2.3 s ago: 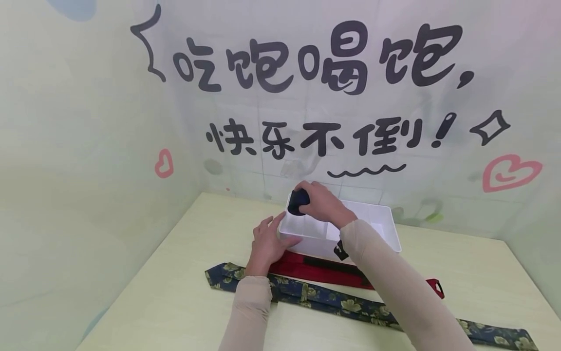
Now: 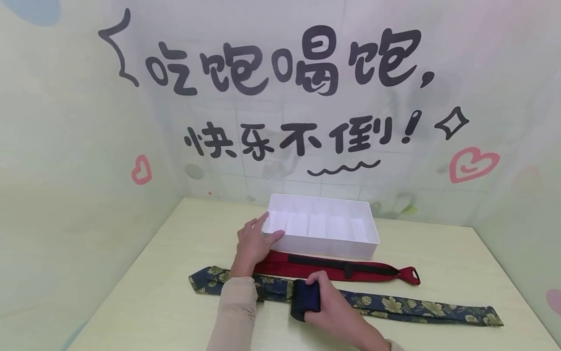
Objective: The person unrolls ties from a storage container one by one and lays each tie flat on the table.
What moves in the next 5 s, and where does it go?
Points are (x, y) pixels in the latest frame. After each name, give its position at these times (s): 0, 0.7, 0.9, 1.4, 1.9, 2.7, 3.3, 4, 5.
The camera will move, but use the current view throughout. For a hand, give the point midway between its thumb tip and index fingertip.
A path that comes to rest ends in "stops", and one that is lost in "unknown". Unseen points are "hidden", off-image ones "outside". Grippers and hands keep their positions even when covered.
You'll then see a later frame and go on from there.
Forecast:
navy blue tie: (305, 299) (295, 318) (295, 318) (298, 319) (300, 322) (304, 324) (306, 324) (316, 329) (317, 332)
right hand: (296, 297) (283, 314) (285, 315) (283, 317) (285, 314) (293, 315) (296, 314) (304, 317) (311, 323)

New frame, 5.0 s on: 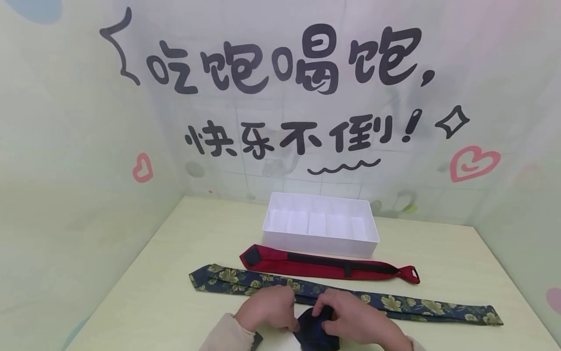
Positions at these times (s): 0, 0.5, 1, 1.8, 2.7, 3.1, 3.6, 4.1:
left hand: (283, 326) (282, 325) (275, 325) (272, 324) (295, 345) (292, 347) (294, 331) (292, 325)
right hand: (310, 321) (309, 329) (305, 329) (309, 329) (322, 324) (323, 323) (319, 328) (326, 335)

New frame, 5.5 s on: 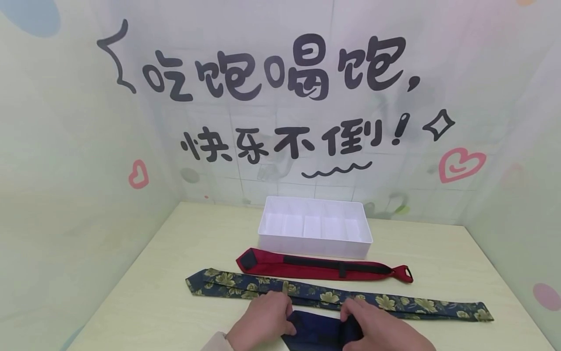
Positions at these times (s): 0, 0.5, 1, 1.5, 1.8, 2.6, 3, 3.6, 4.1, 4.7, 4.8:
left hand: (283, 326) (282, 329) (277, 327) (270, 323) (268, 322) (256, 318) (250, 318) (240, 316) (237, 315) (233, 315) (232, 314)
right hand: (335, 334) (343, 338) (351, 336) (346, 340) (349, 337) (355, 336) (355, 336) (362, 323) (370, 339) (378, 329) (383, 329)

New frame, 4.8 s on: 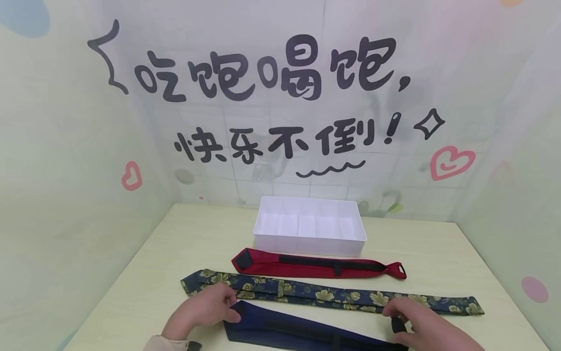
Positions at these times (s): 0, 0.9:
right hand: (377, 326) (402, 346)

